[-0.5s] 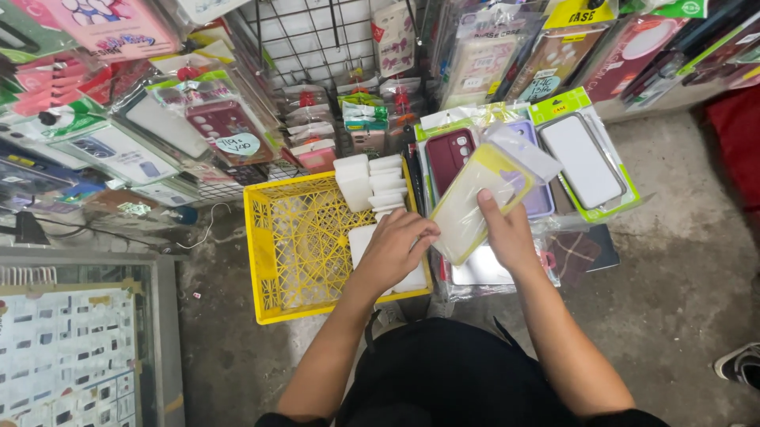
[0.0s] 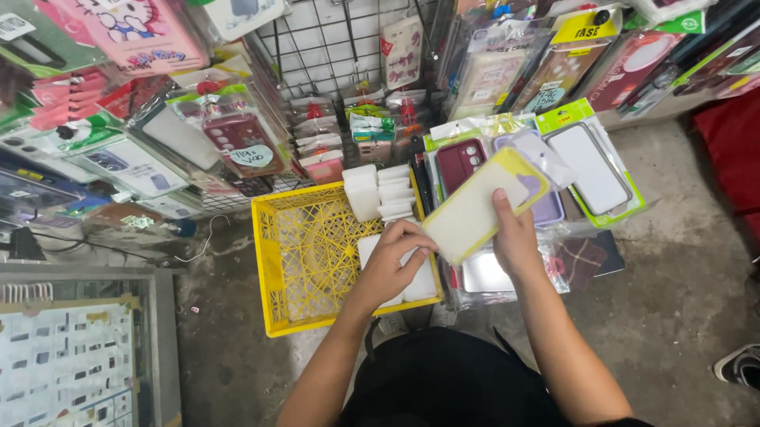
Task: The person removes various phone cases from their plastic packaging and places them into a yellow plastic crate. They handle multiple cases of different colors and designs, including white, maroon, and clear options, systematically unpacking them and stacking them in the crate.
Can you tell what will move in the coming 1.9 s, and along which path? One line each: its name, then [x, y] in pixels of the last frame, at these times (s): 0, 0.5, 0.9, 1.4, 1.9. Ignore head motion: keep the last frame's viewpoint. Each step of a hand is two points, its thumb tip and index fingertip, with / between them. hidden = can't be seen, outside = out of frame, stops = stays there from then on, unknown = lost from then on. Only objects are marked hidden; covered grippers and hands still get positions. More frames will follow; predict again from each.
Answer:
yellow-edged clear phone case in plastic sleeve: [484, 205] [459, 217] [452, 224] [466, 218] [484, 218]
left hand: [427, 255]/[434, 251] [395, 244]/[396, 235] [389, 246]/[397, 239] [412, 239]/[416, 237] [432, 240]/[436, 240]
right hand: [497, 195]/[488, 183] [478, 213]/[475, 194] [472, 222]/[462, 203] [490, 213]/[474, 197] [547, 192]/[519, 180]

